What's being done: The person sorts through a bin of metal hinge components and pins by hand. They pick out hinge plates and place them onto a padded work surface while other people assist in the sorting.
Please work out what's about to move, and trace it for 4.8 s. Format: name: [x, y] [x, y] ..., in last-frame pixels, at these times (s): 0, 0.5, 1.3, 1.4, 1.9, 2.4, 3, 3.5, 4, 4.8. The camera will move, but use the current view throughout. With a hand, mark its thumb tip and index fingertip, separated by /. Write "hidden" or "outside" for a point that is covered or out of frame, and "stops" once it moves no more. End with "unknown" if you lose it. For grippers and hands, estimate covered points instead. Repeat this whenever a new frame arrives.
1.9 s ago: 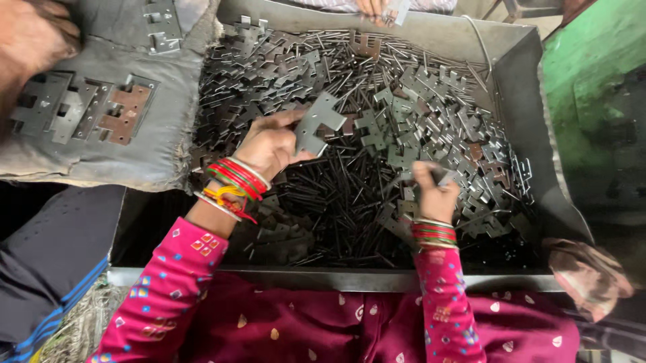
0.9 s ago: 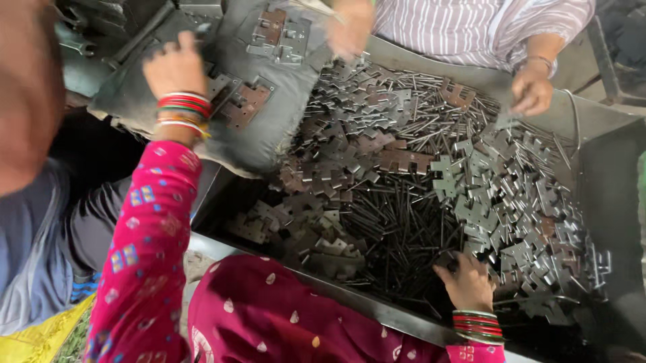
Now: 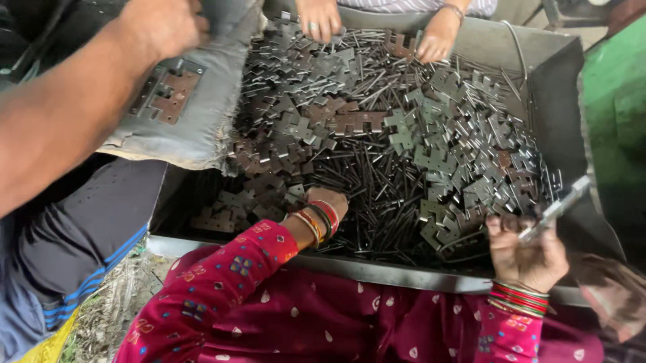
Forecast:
rusty brown hinge plate: hidden hidden [380, 168] [389, 159] [397, 188] [372, 149] [278, 121] [184, 93] stops
steel hinge plate: [553, 210] [366, 234] [428, 233] [428, 229] [415, 222] [376, 147] [286, 118] [199, 89] stops
grey steel hinge plate: hidden hidden hidden hidden hidden hidden hidden [450, 204] [499, 226] [478, 224]
left hand: [337, 207]/[335, 204] [341, 192]/[338, 191] [370, 142]/[365, 140] [371, 134]/[365, 129] [399, 210]/[395, 194] [357, 167]/[360, 150] [210, 88]/[189, 65] [332, 188]/[331, 187] [330, 186]/[332, 188] [351, 153]/[366, 134]
right hand: [549, 232]/[542, 215] [364, 241]/[374, 228] [419, 231]/[413, 224] [416, 230]/[413, 225] [426, 209]/[409, 204] [417, 217]/[434, 207] [416, 216]/[436, 207] [443, 206]/[452, 197] [505, 221]/[493, 206] [484, 207]/[480, 204]

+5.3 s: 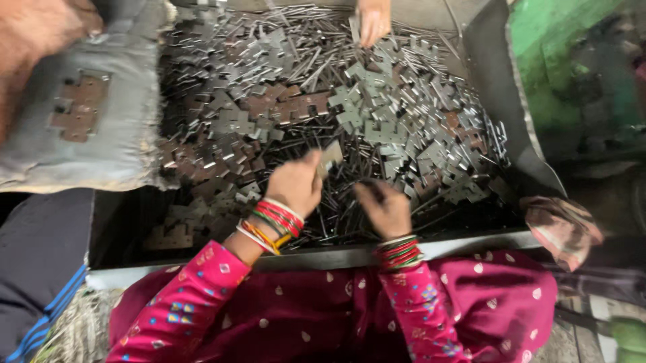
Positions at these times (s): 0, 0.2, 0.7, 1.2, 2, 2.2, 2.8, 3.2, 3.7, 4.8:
silver hinge plate: [329, 159] [232, 81] outside [15, 115] [15, 115] [15, 115] hidden hidden hidden hidden
grey steel hinge plate: [331, 163] [234, 79] [139, 96] [33, 114] [33, 114] [33, 114] hidden hidden hidden hidden
grey steel hinge plate: hidden hidden [404, 187] [440, 184] [353, 193] [401, 191] [376, 212] [396, 206] [394, 205] [91, 91]
silver hinge plate: hidden hidden hidden hidden [285, 178] [296, 153] [317, 168] [318, 156] [335, 143] [89, 94]
left hand: [318, 177]/[317, 156] [225, 118]/[219, 104] [46, 88]/outside [293, 224]/[291, 214] [285, 165]/[283, 162] [287, 142]/[289, 142] [309, 158]/[311, 145] [310, 166]/[311, 154] [328, 139]/[325, 144] [88, 108]/[67, 93]
right hand: [361, 193]/[366, 186] [394, 190]/[415, 185] [402, 195]/[415, 191] [476, 176]/[437, 162] [344, 199]/[353, 190] [411, 180]/[409, 179] [373, 191]/[366, 183] [385, 196]/[382, 189] [383, 196]/[378, 194] [395, 225]/[403, 205]

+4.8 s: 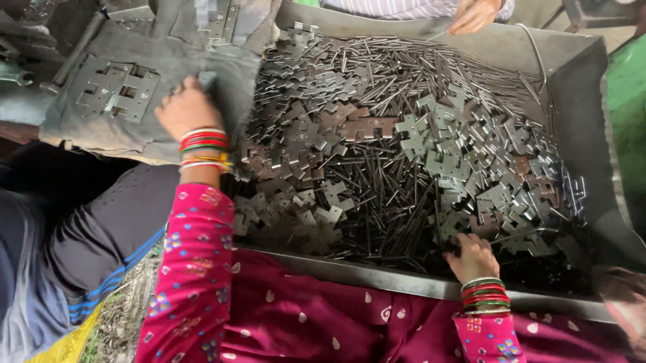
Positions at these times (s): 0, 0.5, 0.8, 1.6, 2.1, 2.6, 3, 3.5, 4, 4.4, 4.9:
silver hinge plate: [204, 83] [187, 89] [187, 89] [187, 89] [187, 89] [187, 89] [187, 89] hidden hidden hidden hidden
grey steel hinge plate: hidden [457, 220] [533, 249] [492, 193] [418, 218] [418, 223] [439, 231] [434, 231] [413, 212] [392, 157] [165, 80]
grey notched hinge plate: hidden hidden [358, 197] [377, 179] [394, 213] hidden hidden hidden hidden hidden hidden
silver hinge plate: hidden hidden hidden hidden hidden hidden [337, 185] [366, 142] [396, 196] [388, 159] [158, 83]
left hand: [199, 94]/[188, 80] [349, 194]/[345, 190] [363, 188]/[363, 177] [368, 178]/[367, 175] [386, 196]/[396, 198] [388, 234]/[382, 211] [354, 213]/[352, 208] [358, 129]/[369, 124] [387, 204]/[391, 190] [369, 170]/[378, 155] [167, 91]/[165, 76]
right hand: [446, 255]/[458, 236] [490, 228]/[494, 222] [581, 238]/[538, 216] [473, 192]/[472, 188] [430, 200]/[409, 191] [429, 206]/[418, 201] [451, 214]/[443, 205] [443, 213]/[435, 200] [423, 208]/[416, 220] [473, 212]/[486, 209] [501, 206]/[500, 206]

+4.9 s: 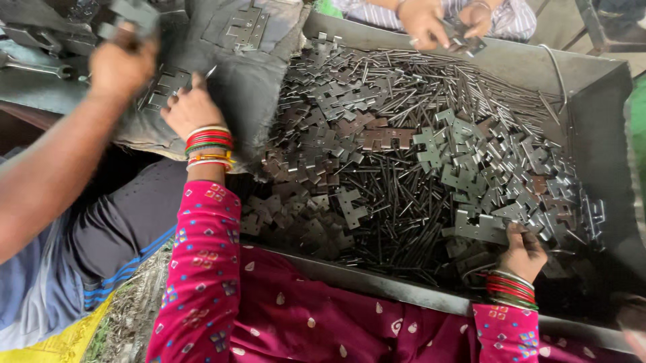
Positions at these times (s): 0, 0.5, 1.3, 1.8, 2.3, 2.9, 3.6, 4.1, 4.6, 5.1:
grey steel hinge plate: [197, 83] [201, 99] [201, 99] [201, 99] hidden hidden hidden hidden hidden hidden
silver hinge plate: [190, 85] [190, 98] [190, 98] [190, 98] hidden hidden hidden hidden hidden hidden
grey steel hinge plate: [480, 226] [510, 236] [407, 221] [453, 249] [408, 175] [244, 56] [207, 68] [207, 68] [207, 68] hidden
silver hinge plate: hidden hidden [376, 179] [400, 175] [405, 176] [239, 59] [195, 69] [195, 69] [195, 69] hidden
grey steel hinge plate: hidden hidden hidden hidden hidden hidden [450, 222] [493, 237] [413, 223] [447, 255]
rusty brown hinge plate: hidden hidden hidden hidden hidden hidden hidden hidden [373, 175] [401, 196]
left hand: [197, 93]/[196, 79] [360, 195]/[351, 185] [367, 177]/[359, 172] [400, 162]/[407, 162] [390, 195]/[396, 175] [235, 72]/[235, 67] [352, 214]/[355, 203] [342, 228]/[346, 224] [358, 163]/[352, 141] [388, 197]/[388, 194]
right hand: [515, 226]/[514, 225] [537, 235]/[526, 229] [401, 226]/[409, 221] [465, 229]/[453, 220] [446, 210]/[467, 210] [459, 206]/[481, 207] [481, 218]/[487, 205] [498, 229]/[487, 221] [402, 226]/[414, 224] [451, 233]/[445, 224]

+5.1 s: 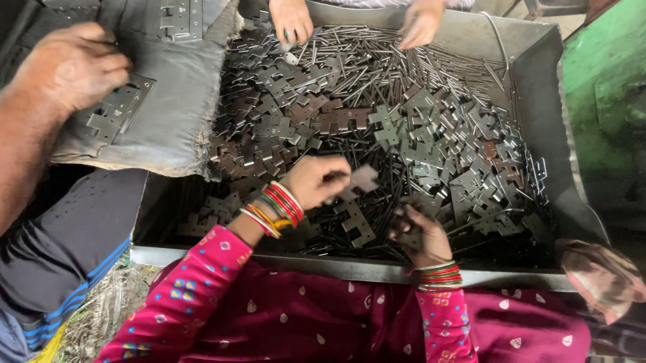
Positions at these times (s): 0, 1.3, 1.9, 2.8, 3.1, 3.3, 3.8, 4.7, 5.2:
grey steel hinge plate: [409, 232] [337, 135] [268, 121] [164, 102] stops
rusty brown hinge plate: [358, 182] [332, 137] [152, 107] stops
grey steel hinge plate: hidden hidden [418, 209] [384, 235] [455, 224] [428, 228] [376, 183] [21, 63] [37, 71]
silver hinge plate: hidden hidden hidden [338, 185] [363, 159] [357, 163] [372, 183] [14, 68] [27, 74]
grey steel hinge plate: hidden hidden hidden hidden hidden hidden hidden [436, 215] [458, 189]
left hand: [345, 185]/[345, 182] [313, 161]/[319, 141] [227, 107]/[188, 74] [329, 186]/[325, 182] [342, 132]/[358, 159] [356, 152]/[364, 151] [362, 196]/[365, 181] [26, 74]/[13, 67] [333, 208]/[328, 195]
right hand: [411, 209]/[406, 202] [397, 222]/[403, 220] [439, 219]/[438, 209] [376, 246]/[383, 231] [473, 207]/[461, 208] [438, 211]/[429, 204] [416, 204]/[431, 197] [435, 215]/[440, 210] [470, 218]/[475, 206]

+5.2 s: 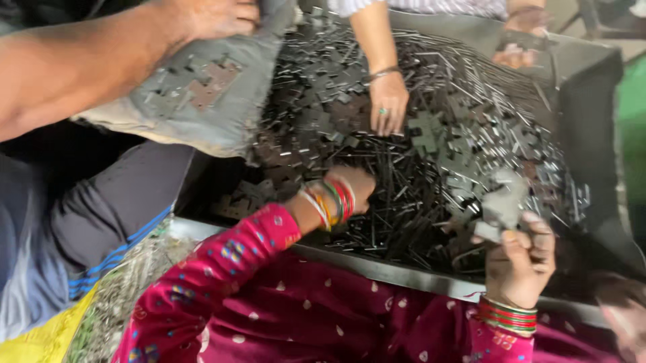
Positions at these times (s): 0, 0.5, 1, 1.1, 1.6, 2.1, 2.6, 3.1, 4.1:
grey steel hinge plate: [114, 40] [128, 50] [143, 60] [143, 60] hidden hidden hidden hidden hidden
silver hinge plate: [105, 43] [117, 50] [130, 58] [130, 58] hidden hidden hidden hidden hidden
grey steel hinge plate: [502, 205] [413, 220] [454, 218] [478, 221] [407, 194] [214, 56] [212, 75] [212, 75] hidden
steel hinge plate: hidden [350, 210] [361, 178] [376, 170] [402, 190] [208, 60] [201, 76] [201, 76] hidden
silver hinge plate: hidden hidden hidden hidden hidden hidden [470, 222] [480, 227] [459, 246]
steel hinge plate: hidden hidden hidden hidden hidden hidden hidden [344, 225] [381, 157]
left hand: [364, 207]/[360, 194] [347, 204]/[344, 194] [377, 153]/[371, 165] [380, 164]/[378, 154] [387, 207]/[390, 188] [210, 81]/[206, 65] [371, 228]/[362, 210] [351, 201]/[349, 199] [380, 139]/[380, 126]
right hand: [510, 236]/[517, 225] [404, 223]/[412, 219] [430, 217]/[433, 214] [478, 216]/[475, 215] [410, 208]/[402, 199] [457, 228]/[471, 220] [491, 224]/[486, 216] [478, 224]/[465, 216] [467, 224]/[454, 218]

